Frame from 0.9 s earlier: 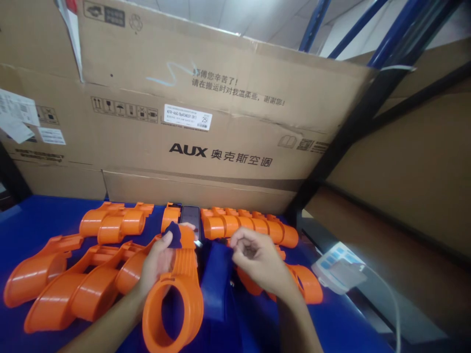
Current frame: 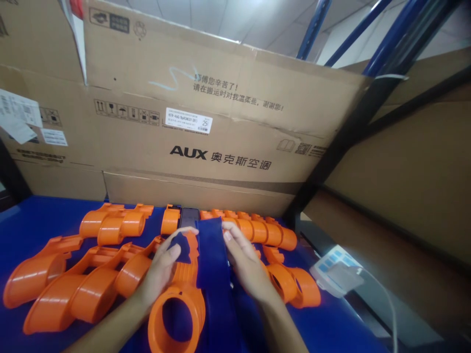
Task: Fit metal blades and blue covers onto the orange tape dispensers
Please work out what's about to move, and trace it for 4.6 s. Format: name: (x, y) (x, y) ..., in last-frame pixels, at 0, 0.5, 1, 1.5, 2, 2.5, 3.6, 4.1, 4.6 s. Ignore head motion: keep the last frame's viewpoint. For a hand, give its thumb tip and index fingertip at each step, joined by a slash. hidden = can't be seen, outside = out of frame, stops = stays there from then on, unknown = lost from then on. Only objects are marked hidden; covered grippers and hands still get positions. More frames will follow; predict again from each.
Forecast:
orange tape dispenser: (180, 297) (187, 296) (205, 269) (208, 260) (203, 252) (187, 239) (186, 238) (214, 236) (195, 222)
small blue side cap: (180, 247) (191, 254) (183, 242) (184, 241) (182, 253) hidden hidden (206, 228) (216, 191)
long blue cover: (214, 265) (208, 258) (223, 229) (214, 238) (214, 244) (198, 252) (196, 251) (227, 227) (218, 218)
left hand: (183, 241)/(191, 227) (195, 251)/(197, 231) (187, 239)/(185, 223) (188, 238)/(181, 218) (181, 251)/(177, 215) (183, 244)/(177, 224) (184, 237)/(175, 230) (205, 268)/(194, 221) (192, 243)/(181, 215)
right hand: (224, 230)/(216, 229) (216, 245)/(209, 235) (228, 238)/(225, 224) (217, 245)/(213, 228) (214, 258)/(213, 225) (207, 263)/(200, 240) (203, 262)/(198, 238) (230, 245)/(231, 216) unknown

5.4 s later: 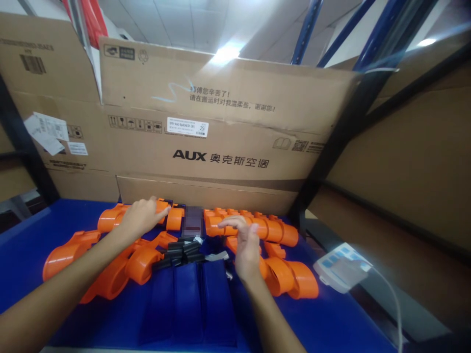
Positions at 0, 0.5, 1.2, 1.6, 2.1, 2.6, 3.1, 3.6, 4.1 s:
orange tape dispenser: (140, 216) (140, 216) (140, 216) (141, 217) (145, 203) (198, 234) (202, 256) (179, 266) (178, 265)
left hand: (169, 205)/(155, 200) (168, 211)/(158, 206) (134, 263)/(154, 231) (138, 225)/(157, 203) (141, 215)/(156, 193) (186, 268)/(212, 261) (197, 239)/(198, 211) (185, 237)/(193, 238) (183, 232)/(190, 242)
right hand: (255, 224)/(221, 228) (249, 223)/(217, 230) (251, 225)/(218, 232) (249, 223)/(218, 230) (247, 224)/(217, 232) (222, 218)/(219, 209) (223, 216)/(220, 221) (229, 251)/(222, 250) (227, 250)/(224, 254)

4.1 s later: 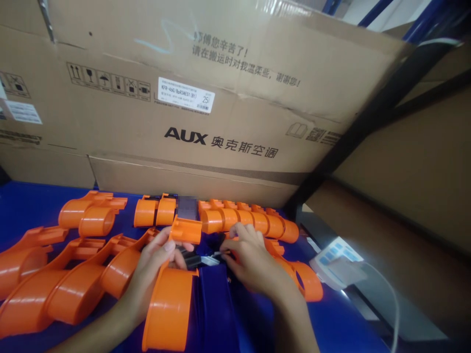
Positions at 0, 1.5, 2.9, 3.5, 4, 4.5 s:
orange tape dispenser: (172, 292) (171, 291) (183, 288) (166, 286) (150, 284) (163, 285)
metal blade: (213, 258) (220, 231) (203, 221) (188, 215) (175, 210) (180, 212)
black plastic roller: hidden hidden hidden hidden (188, 258) (205, 239)
left hand: (176, 237)/(185, 246) (181, 239)/(190, 241) (183, 238)/(188, 233) unknown
right hand: (226, 250)/(223, 255) (218, 232)/(216, 240) (218, 229)/(211, 221) (206, 241)/(199, 235) (194, 261)/(188, 254) (204, 241)/(202, 233)

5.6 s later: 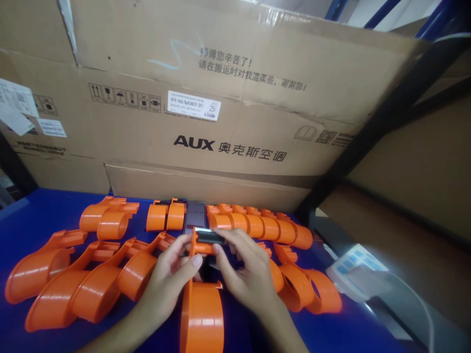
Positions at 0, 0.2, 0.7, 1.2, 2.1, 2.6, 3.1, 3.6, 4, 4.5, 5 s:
orange tape dispenser: (202, 299) (202, 299) (185, 297) (186, 302) (186, 304) (186, 303) (187, 318) (182, 309) (180, 306) (186, 302) (188, 300)
metal blade: (204, 230) (204, 230) (199, 227) (192, 230) (193, 232) (192, 231) (213, 260) (202, 245) (201, 242) (196, 235) (195, 234)
black plastic roller: (210, 238) (210, 238) (198, 234) (191, 238) (192, 240) (192, 239) (208, 270) (199, 254) (197, 250) (195, 244) (194, 243)
small blue side cap: hidden hidden hidden hidden hidden hidden hidden hidden (224, 252) (222, 233) (218, 238)
left hand: (201, 251)/(201, 235) (202, 251)/(201, 235) (192, 243)/(196, 242) (199, 246)/(197, 239) (200, 247)/(199, 238) (200, 247)/(199, 237) (205, 282)/(209, 246) (201, 267)/(204, 239) (198, 261)/(201, 234) (199, 249)/(195, 227) (199, 246)/(193, 233)
right hand: (219, 245)/(213, 231) (219, 245)/(213, 233) (230, 238)/(222, 223) (220, 248)/(212, 238) (221, 247)/(212, 248) (221, 247)/(215, 250) (222, 240)/(222, 246) (218, 239)/(214, 236) (217, 248)/(206, 233) (223, 236)/(221, 232) (220, 236)/(223, 232)

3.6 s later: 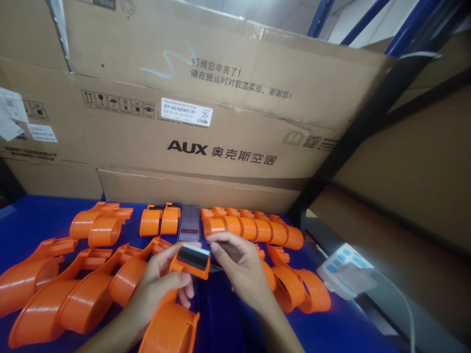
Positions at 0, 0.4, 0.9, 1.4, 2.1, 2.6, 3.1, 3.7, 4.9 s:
orange tape dispenser: (175, 314) (173, 311) (179, 306) (181, 304) (183, 300) (182, 300) (180, 300) (180, 300) (179, 326)
metal blade: (196, 248) (194, 245) (189, 238) (188, 237) (187, 235) (186, 235) (185, 234) (187, 235) hidden
black plastic roller: (193, 258) (191, 254) (188, 247) (188, 246) (186, 242) (185, 242) (184, 241) (186, 243) hidden
small blue side cap: hidden (217, 254) (214, 235) (211, 241) (206, 240) (205, 243) (200, 248) (199, 252) (195, 272)
left hand: (194, 270)/(197, 242) (191, 264)/(194, 237) (193, 252)/(189, 231) (192, 250)/(187, 237) (190, 247)/(184, 235) (190, 246)/(184, 236) (189, 246)/(185, 235) (190, 244)/(187, 231) (194, 261)/(201, 244)
right hand: (211, 242)/(207, 239) (210, 250)/(199, 236) (216, 238)/(214, 235) (213, 238)/(216, 235) (210, 239)/(214, 238) (207, 246)/(208, 245) (202, 253)/(204, 260) (202, 258)/(205, 264) (204, 255)/(208, 256)

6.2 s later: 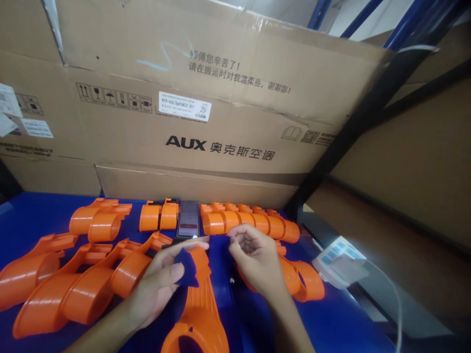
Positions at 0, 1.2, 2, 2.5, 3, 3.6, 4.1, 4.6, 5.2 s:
orange tape dispenser: (195, 314) (210, 274) (201, 261) (187, 244) (184, 242) (185, 241) (214, 253) (183, 235) (125, 205)
black plastic roller: hidden hidden hidden hidden hidden hidden (215, 237) (209, 195) hidden
small blue side cap: (185, 268) (182, 255) (179, 256) hidden hidden hidden (233, 259) (216, 207) hidden
long blue cover: (221, 277) (215, 242) (209, 246) (200, 257) (198, 257) (199, 257) (201, 246) (203, 237) hidden
left hand: (184, 261)/(198, 243) (180, 254)/(176, 227) (179, 254)/(173, 221) (184, 257)/(173, 222) (185, 254)/(173, 230) (184, 251)/(173, 231) (202, 291)/(189, 231) (174, 254)/(168, 213) (132, 195)/(129, 193)
right hand: (230, 238)/(229, 239) (215, 252)/(213, 233) (206, 254)/(207, 228) (197, 269)/(209, 232) (197, 270)/(207, 232) (196, 270)/(205, 233) (239, 261)/(227, 222) unknown

